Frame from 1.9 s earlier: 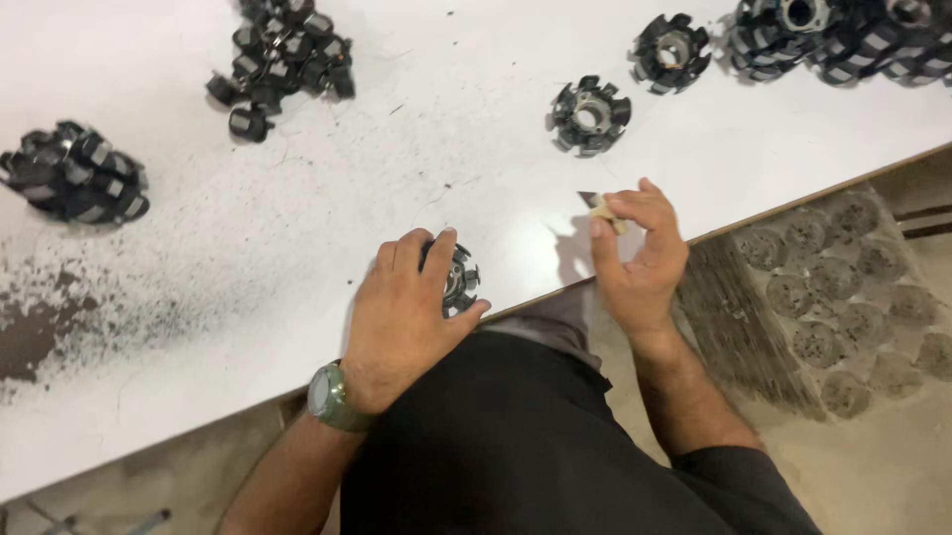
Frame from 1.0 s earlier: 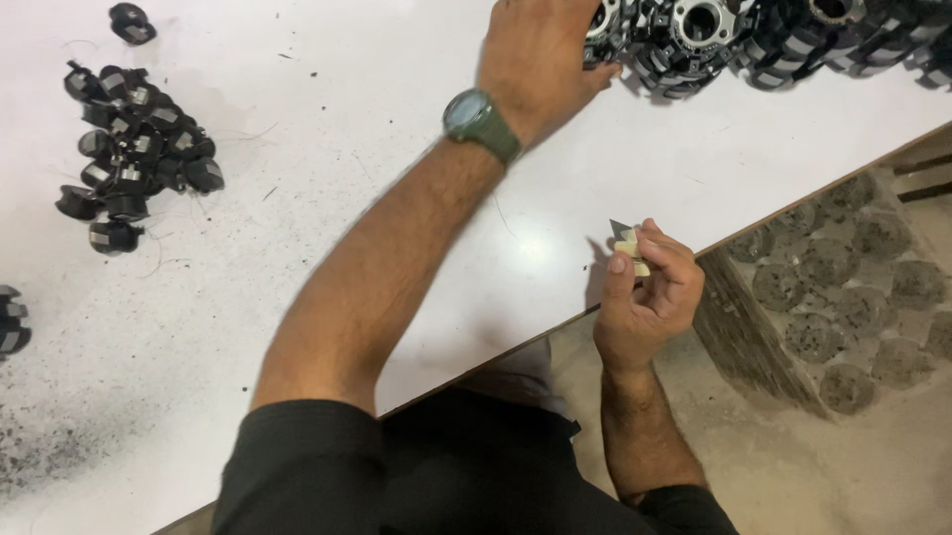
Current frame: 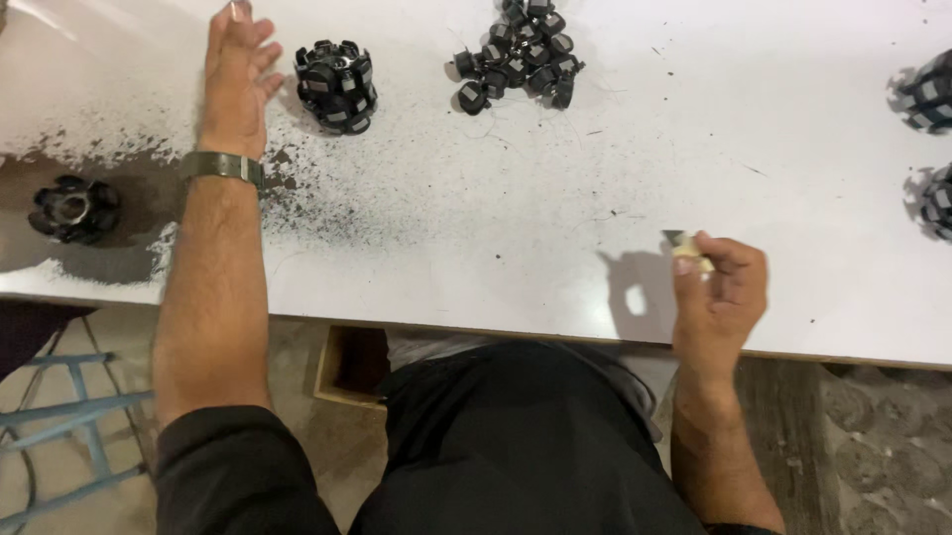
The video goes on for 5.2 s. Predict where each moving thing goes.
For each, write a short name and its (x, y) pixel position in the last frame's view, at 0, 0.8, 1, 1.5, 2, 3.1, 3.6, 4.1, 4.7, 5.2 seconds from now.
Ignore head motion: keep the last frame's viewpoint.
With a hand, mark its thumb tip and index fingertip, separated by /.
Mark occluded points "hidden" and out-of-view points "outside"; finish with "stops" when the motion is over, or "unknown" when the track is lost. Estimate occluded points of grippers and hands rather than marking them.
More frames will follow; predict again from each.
small blade with taped handle: (687, 251) (682, 283) (671, 293) (608, 307) (573, 312) (569, 312) (574, 309) (588, 300) (584, 301) (574, 317)
black stator core with metal hub: (333, 76) (461, 242) (538, 298) (541, 294) (538, 302) (541, 299) (540, 297) (541, 298) (542, 301) (553, 311)
left hand: (242, 5)/outside (482, 296)/(461, 162) (548, 346)/(556, 226) (556, 312)/(553, 286) (543, 301)/(543, 287) (542, 296)/(538, 292) (532, 291)/(527, 289) (531, 283)/(535, 270) (530, 295)/(533, 282) (540, 293)/(543, 278)
right hand: (689, 261)/(704, 247) (678, 294)/(702, 280) (668, 308)/(692, 292) (602, 317)/(620, 302) (566, 318)/(578, 304) (563, 312)/(568, 301) (570, 313)/(577, 303) (576, 300)/(587, 290) (574, 300)/(583, 290) (564, 320)/(571, 308)

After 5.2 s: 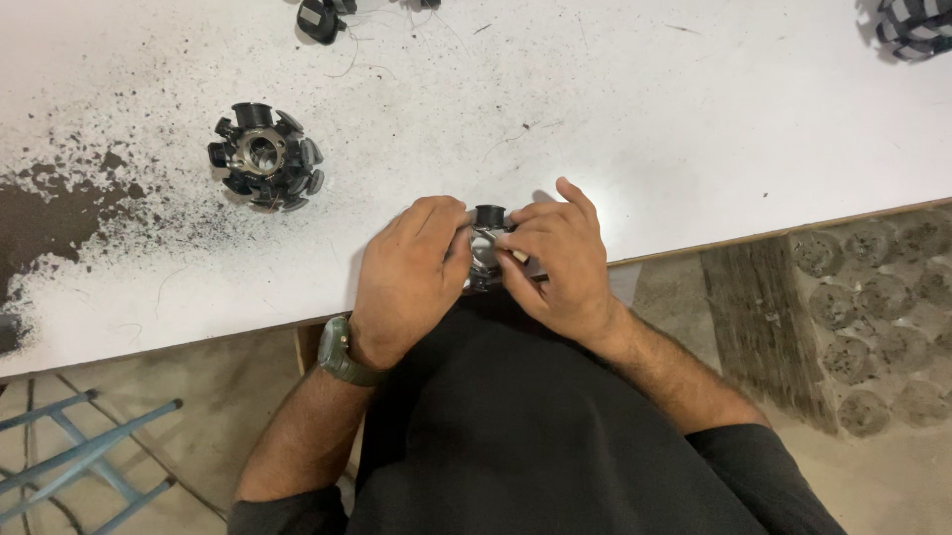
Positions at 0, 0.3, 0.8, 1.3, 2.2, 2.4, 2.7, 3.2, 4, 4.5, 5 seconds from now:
small blade with taped handle: (510, 248) (511, 247) (503, 248) (573, 198) (543, 237) (523, 246) (521, 247) (529, 246) (536, 235) (531, 243) (513, 257)
black stator core with metal hub: (482, 250) (476, 246) (464, 247) (512, 208) (666, 69) stops
black stator core with metal hub: (262, 153) (262, 153) (262, 153) (262, 153) (480, 237) (480, 238) (482, 241) (484, 240) (485, 245) (478, 248) (487, 257)
left hand: (464, 233)/(463, 215) (465, 234)/(462, 219) (467, 251)/(463, 232) (412, 213)/(356, 171) (498, 256)/(483, 216) (486, 243)/(479, 227) (483, 241)/(480, 226) (489, 239)/(478, 233) (471, 238)/(454, 201) (471, 246)/(467, 228) (470, 239)/(469, 223)
right hand: (502, 253)/(503, 240) (504, 252)/(505, 239) (500, 254)/(504, 242) (555, 197)/(561, 185) (542, 246)/(554, 231) (518, 252)/(523, 240) (518, 250)/(519, 237) (521, 249)/(524, 236) (526, 235)/(532, 222) (517, 240)/(523, 225) (506, 261)/(508, 248)

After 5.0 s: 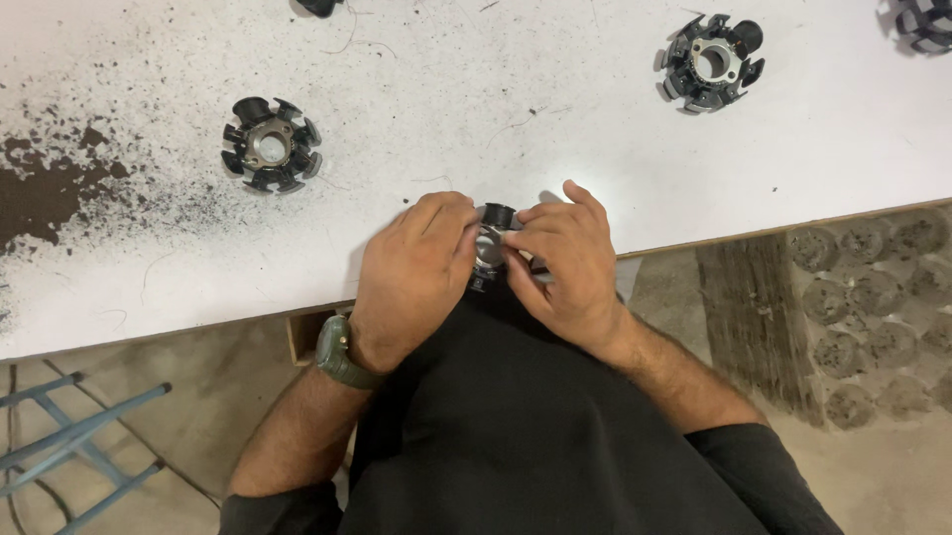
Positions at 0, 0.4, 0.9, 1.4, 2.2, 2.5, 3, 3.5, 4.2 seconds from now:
small blade with taped handle: (515, 248) (519, 245) (506, 239) (532, 234) (607, 211) (524, 240) (521, 240) (524, 241) (535, 225)
black stator core with metal hub: (489, 248) (489, 248) (494, 245) (509, 238) (684, 118) stops
black stator core with metal hub: (271, 146) (271, 146) (271, 146) (271, 146) (479, 233) stops
left hand: (472, 228)/(471, 213) (472, 235)/(469, 217) (480, 245)/(475, 228) (467, 235)/(459, 225) (504, 272)/(491, 173) (489, 231)/(474, 212) (483, 236)/(478, 223) (482, 227)/(475, 216) (477, 220)/(471, 189)
right hand: (507, 251)/(510, 239) (512, 247)/(514, 236) (504, 245)/(511, 239) (530, 238)/(529, 229) (605, 222)/(621, 206) (519, 246)/(525, 233) (512, 241)/(515, 228) (516, 241)/(518, 227) (523, 223)/(528, 210)

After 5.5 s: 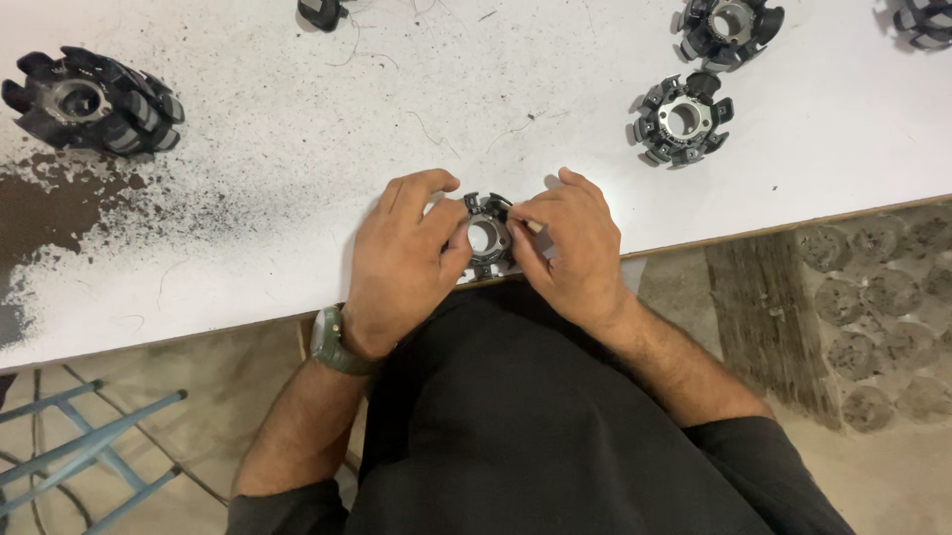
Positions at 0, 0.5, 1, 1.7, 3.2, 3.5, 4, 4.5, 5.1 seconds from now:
small blade with taped handle: (528, 224) (518, 244) (521, 242) (512, 240) (820, 187) (812, 177) (841, 153) (583, 154) (607, 160)
black stator core with metal hub: (727, 24) (727, 24) (727, 24) (727, 24) (727, 24) (789, 18) hidden hidden hidden
black stator core with metal hub: (681, 119) (681, 119) (681, 119) (681, 119) (696, 133) (789, 6) hidden hidden hidden
black stator core with metal hub: (480, 236) (489, 241) (491, 239) (491, 243) (726, 108) outside outside stops
black stator core with metal hub: (74, 100) (74, 100) (74, 100) (74, 100) (74, 100) (74, 100) (74, 100) (74, 100) (268, 150)
black stator core with metal hub: (119, 113) (119, 113) (119, 113) (119, 113) (119, 113) (119, 113) (119, 113) (119, 113) (294, 170)
black stator core with metal hub: (156, 122) (156, 122) (156, 122) (156, 122) (156, 122) (156, 122) (156, 122) (156, 122) (316, 189)
left hand: (461, 227)/(460, 216) (470, 225)/(467, 207) (474, 228)/(468, 213) (475, 236)/(471, 219) (704, 163)/(751, 51) (783, 61)/outside (514, 231)/(512, 147) outside (330, 187)/(221, 42)
right hand: (515, 225)/(518, 209) (511, 246)/(514, 232) (513, 247)/(517, 236) (507, 245)/(510, 233) (814, 198)/(848, 195) (807, 191)/(835, 188) (832, 171)/(856, 165) (585, 161)/(592, 138) (607, 169)/(620, 145)

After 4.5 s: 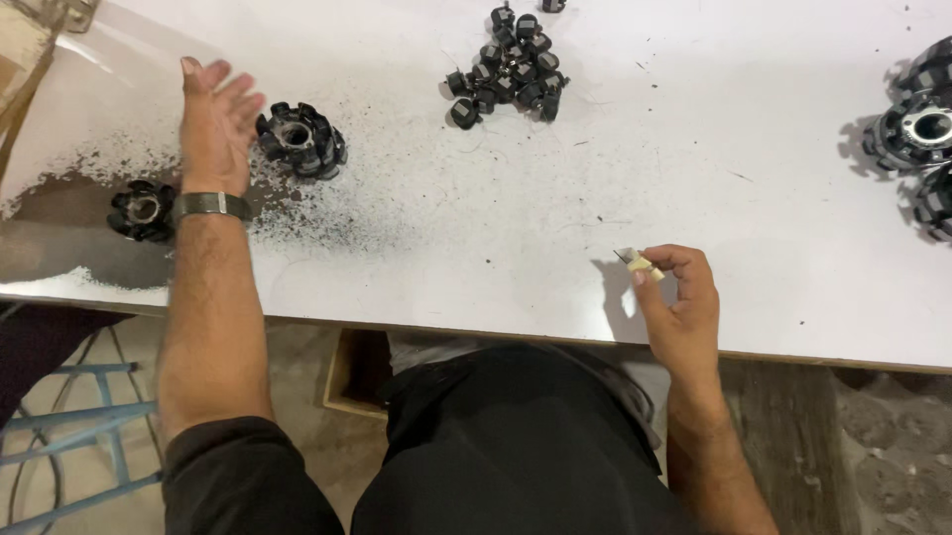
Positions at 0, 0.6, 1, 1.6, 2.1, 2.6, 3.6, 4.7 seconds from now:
small blade with taped handle: (640, 265) (659, 274) (667, 293) (599, 312) (590, 319) (587, 317) (609, 312) (600, 308)
black stator core with metal hub: (293, 135) (404, 203) (557, 294) (558, 298) (560, 301) (556, 299) (558, 297) (556, 304)
black stator core with metal hub: (309, 149) (413, 222) (420, 225) stops
black stator core with metal hub: (324, 159) (420, 240) (432, 240) stops
left hand: (205, 50)/(227, 48) (435, 240)/(402, 129) (582, 338)/(570, 235) (563, 308)/(562, 284) (554, 301)/(556, 287) (561, 305)/(558, 292) (537, 272)/(528, 256) (545, 296)/(551, 280)
right hand: (640, 271)/(650, 254) (658, 282)/(672, 264) (660, 306)/(685, 288) (591, 318)/(604, 300) (580, 321)/(591, 306) (579, 317)/(586, 302) (601, 309)/(611, 298) (589, 305)/(597, 294)

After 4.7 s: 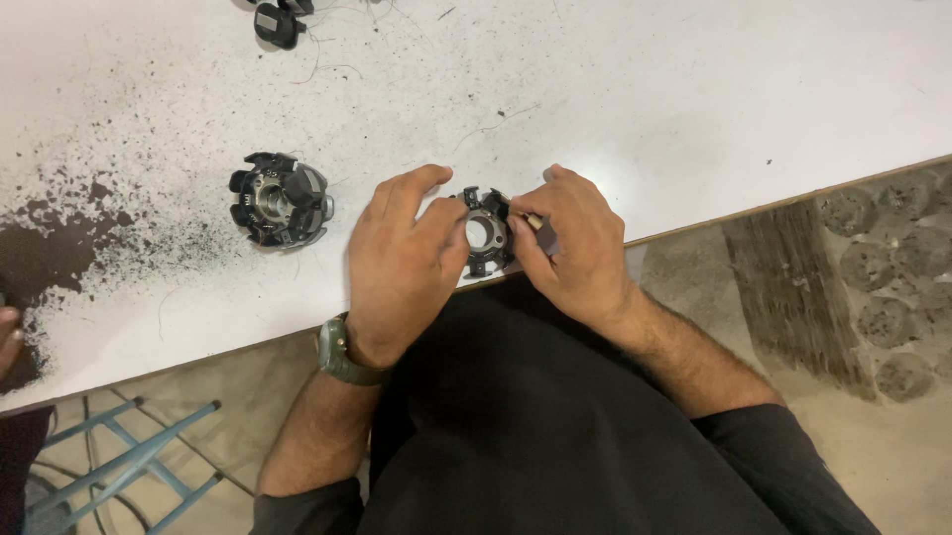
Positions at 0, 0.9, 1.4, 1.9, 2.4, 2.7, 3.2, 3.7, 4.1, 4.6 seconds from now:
small blade with taped handle: (528, 218) (528, 235) (520, 239) (497, 227) (642, 118) (572, 214) (527, 225) (520, 236) stops
black stator core with metal hub: (476, 233) (488, 237) (490, 237) (487, 234) (608, 128) (616, 125) stops
black stator core with metal hub: (277, 199) (277, 199) (277, 199) (277, 199) (284, 193) (443, 223) (476, 240) stops
left hand: (462, 226)/(460, 207) (469, 221)/(466, 203) (460, 235)/(460, 213) (466, 244)/(464, 227) (333, 237)/(230, 118) (491, 260)/(417, 185) (469, 220)/(451, 215) (485, 238)/(471, 226) (469, 239)/(464, 230) (481, 235)/(469, 234)
right hand: (516, 218)/(518, 204) (515, 235)/(521, 223) (511, 242)/(510, 226) (508, 237)/(500, 229) (638, 133)/(652, 122) (576, 221)/(589, 209) (519, 231)/(522, 216) (517, 241)/(519, 224) (513, 246)/(510, 231) (512, 245)/(513, 229)

